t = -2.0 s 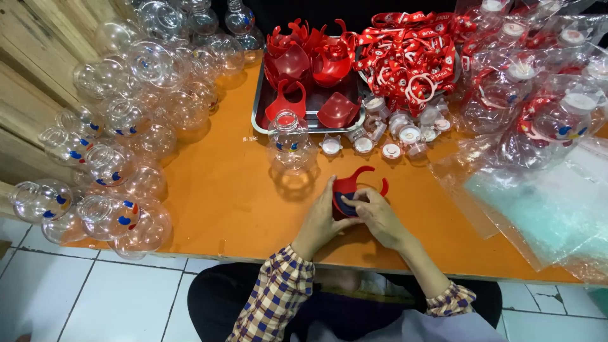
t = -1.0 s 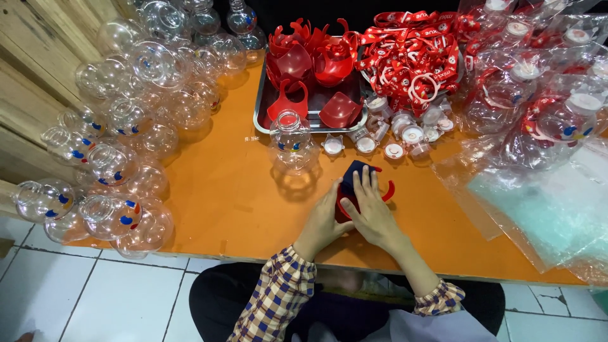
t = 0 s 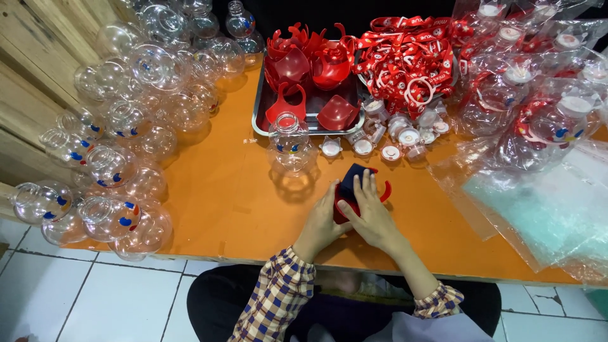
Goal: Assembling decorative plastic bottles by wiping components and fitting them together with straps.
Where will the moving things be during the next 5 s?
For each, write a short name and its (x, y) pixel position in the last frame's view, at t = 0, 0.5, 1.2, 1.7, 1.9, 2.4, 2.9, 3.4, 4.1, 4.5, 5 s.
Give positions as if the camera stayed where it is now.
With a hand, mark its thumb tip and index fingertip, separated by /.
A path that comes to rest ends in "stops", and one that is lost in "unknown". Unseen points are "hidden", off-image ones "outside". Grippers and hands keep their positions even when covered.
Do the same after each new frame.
dark blue wiping cloth: (352, 181) (341, 204) (358, 215) (365, 208) (356, 216) (344, 194) (357, 204) (357, 218) (360, 219) (339, 209) (352, 207)
right hand: (337, 203)/(354, 179) (337, 220)/(337, 192) (365, 240)/(352, 207) (377, 223)/(359, 198) (369, 234)/(349, 204) (327, 209)/(346, 181) (343, 217)/(356, 194) (345, 219)/(345, 209) (347, 226)/(349, 210) (328, 219)/(335, 196) (334, 217)/(345, 196)

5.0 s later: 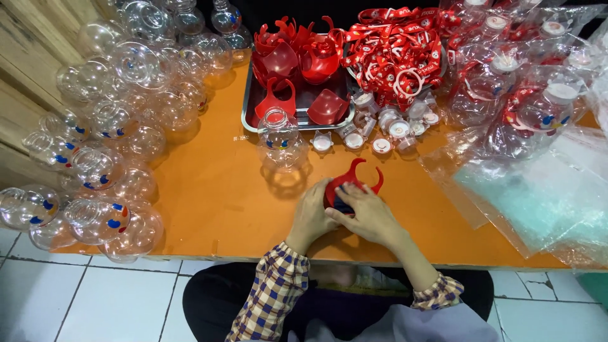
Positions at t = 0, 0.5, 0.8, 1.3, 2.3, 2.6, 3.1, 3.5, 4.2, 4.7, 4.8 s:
dark blue wiping cloth: (343, 201) (395, 184) (368, 201) (353, 175) (358, 174) (353, 180) (358, 173) (338, 191) (354, 169) (354, 168) (346, 174)
left hand: (342, 218)/(331, 180) (346, 204)/(329, 205) (322, 185)/(326, 180) (327, 187)/(338, 182) (325, 189)/(336, 179) (324, 188)/(334, 177) (330, 204)/(329, 175) (333, 204)/(321, 173) (340, 206)/(329, 170) (339, 203)/(324, 169) (333, 204)/(319, 173)
right hand: (326, 212)/(336, 191) (393, 177)/(392, 172) (360, 200)/(359, 189) (350, 172)/(344, 160) (357, 172)/(346, 166) (351, 185)/(346, 164) (356, 174)/(346, 168) (331, 202)/(323, 179) (360, 174)/(350, 156) (363, 172)/(352, 153) (350, 181)/(341, 162)

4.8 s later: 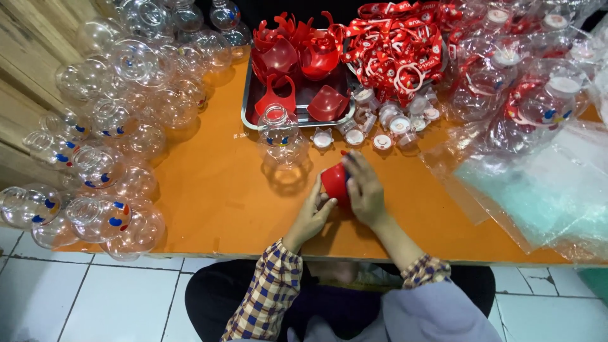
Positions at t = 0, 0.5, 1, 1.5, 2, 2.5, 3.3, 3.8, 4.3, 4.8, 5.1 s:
red plastic shell with clip arms: (336, 182) (339, 185) (336, 181) (332, 179) (338, 179) (341, 188) (343, 195) (352, 204) (357, 209) (349, 191) (336, 192)
dark blue wiping cloth: (348, 171) (354, 172) (348, 172) (345, 177) (355, 174) (357, 169) (359, 177) (362, 173) (358, 179) (395, 175) (347, 198)
left hand: (335, 201)/(321, 170) (338, 200)/(321, 165) (330, 197)/(317, 168) (323, 197)/(314, 171) (339, 202)/(320, 169) (341, 208)/(335, 176) (353, 222)/(335, 177) (354, 230)/(341, 186) (356, 239)/(348, 192) (356, 220)/(331, 170) (348, 218)/(325, 175)
right hand: (352, 178)/(343, 159) (359, 179)/(350, 158) (351, 181)/(346, 159) (346, 186)/(340, 164) (359, 174)/(352, 156) (358, 175)/(355, 156) (354, 179)/(353, 161) (361, 176)/(349, 165) (361, 178)/(344, 176) (413, 167)/(405, 158) (342, 211)/(334, 186)

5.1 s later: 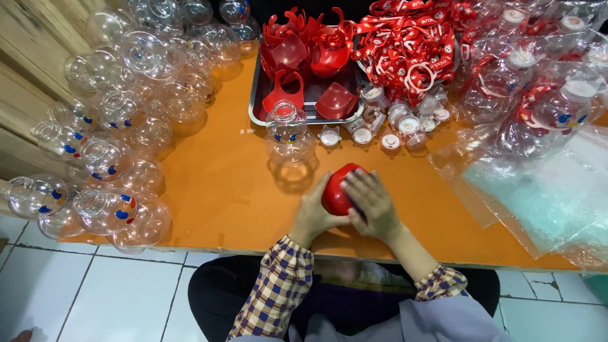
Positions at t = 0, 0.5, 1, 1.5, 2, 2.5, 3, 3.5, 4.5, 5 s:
red plastic shell with clip arms: (342, 190) (340, 188) (340, 188) (347, 200) (349, 202) (361, 208) (353, 193) (350, 181) (347, 182) (352, 186)
dark blue wiping cloth: (353, 196) (358, 185) (365, 183) (363, 174) (364, 178) (372, 178) (381, 178) (375, 186) (342, 192) (365, 164)
left hand: (353, 216)/(331, 173) (349, 215)/(324, 175) (349, 216)/(325, 177) (356, 223)/(345, 182) (352, 223)/(344, 182) (362, 242)/(351, 185) (356, 222)/(344, 173) (367, 212)/(328, 164) (342, 206)/(334, 170) (358, 213)/(340, 166)
right hand: (347, 209)/(341, 184) (350, 215)/(340, 189) (356, 212)/(343, 188) (361, 190)/(350, 172) (361, 192)/(346, 175) (391, 159)/(358, 163) (378, 171)/(377, 157) (363, 178)/(361, 166) (336, 202)/(329, 181) (367, 153)/(354, 157)

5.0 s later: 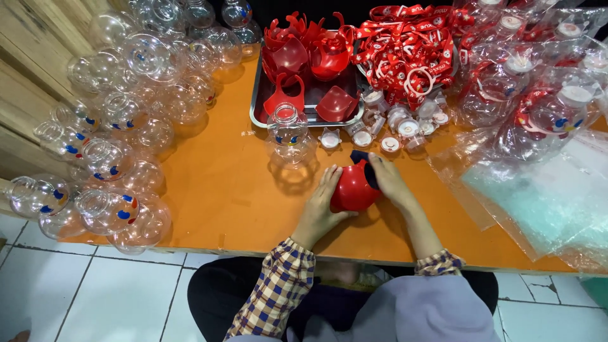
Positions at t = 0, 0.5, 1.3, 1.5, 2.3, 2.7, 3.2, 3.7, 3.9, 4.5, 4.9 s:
red plastic shell with clip arms: (353, 188) (340, 196) (344, 196) (340, 197) (370, 189) (374, 187) (373, 191) (361, 187) (347, 187) (344, 180) (355, 165)
dark blue wiping cloth: (366, 166) (338, 174) (339, 172) (335, 172) (346, 196) (347, 193) (422, 164) (437, 179) stops
left hand: (359, 215)/(341, 168) (357, 215)/(331, 168) (360, 217)/(326, 163) (362, 217)/(328, 165) (343, 211)/(341, 169) (354, 217)/(347, 175) (370, 229)/(361, 176) (363, 214)/(352, 179) (343, 214)/(336, 173) (325, 194)/(325, 171) (309, 174)/(278, 149)
right hand: (368, 155)/(355, 159) (334, 188)/(331, 171) (338, 167)/(334, 165) (333, 171)/(334, 173) (341, 196)/(345, 183) (345, 196)/(347, 181) (423, 165)/(422, 152) (395, 182)/(395, 173) (397, 184)/(392, 162) (374, 163)/(348, 166) (390, 152)/(379, 161)

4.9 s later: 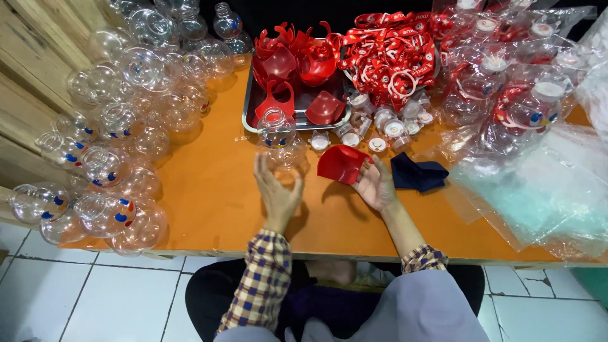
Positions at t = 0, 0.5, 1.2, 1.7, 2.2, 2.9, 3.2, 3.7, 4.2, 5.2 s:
red plastic shell with clip arms: (342, 164) (356, 151) (343, 156) (341, 157) (338, 158) (339, 160) (340, 161) (336, 161) stops
clear round bottle with printed eyes: (278, 140) (296, 154) (344, 187) stops
left hand: (299, 175)/(268, 152) (310, 176)/(281, 143) (351, 219)/(325, 159) (349, 219)/(331, 161) (352, 219)/(335, 167) (359, 212)/(336, 170) (359, 211)/(334, 172) (357, 210)/(332, 176) (356, 210)/(328, 177) (356, 211)/(327, 180)
right hand: (374, 151)/(365, 160) (389, 151)/(377, 145) (360, 160)/(359, 144) (361, 163)/(357, 144) (359, 164)/(358, 138) (353, 164)/(354, 143) (355, 165)/(352, 147) (357, 167)/(348, 152) (361, 167)/(351, 154) (361, 169)/(351, 161)

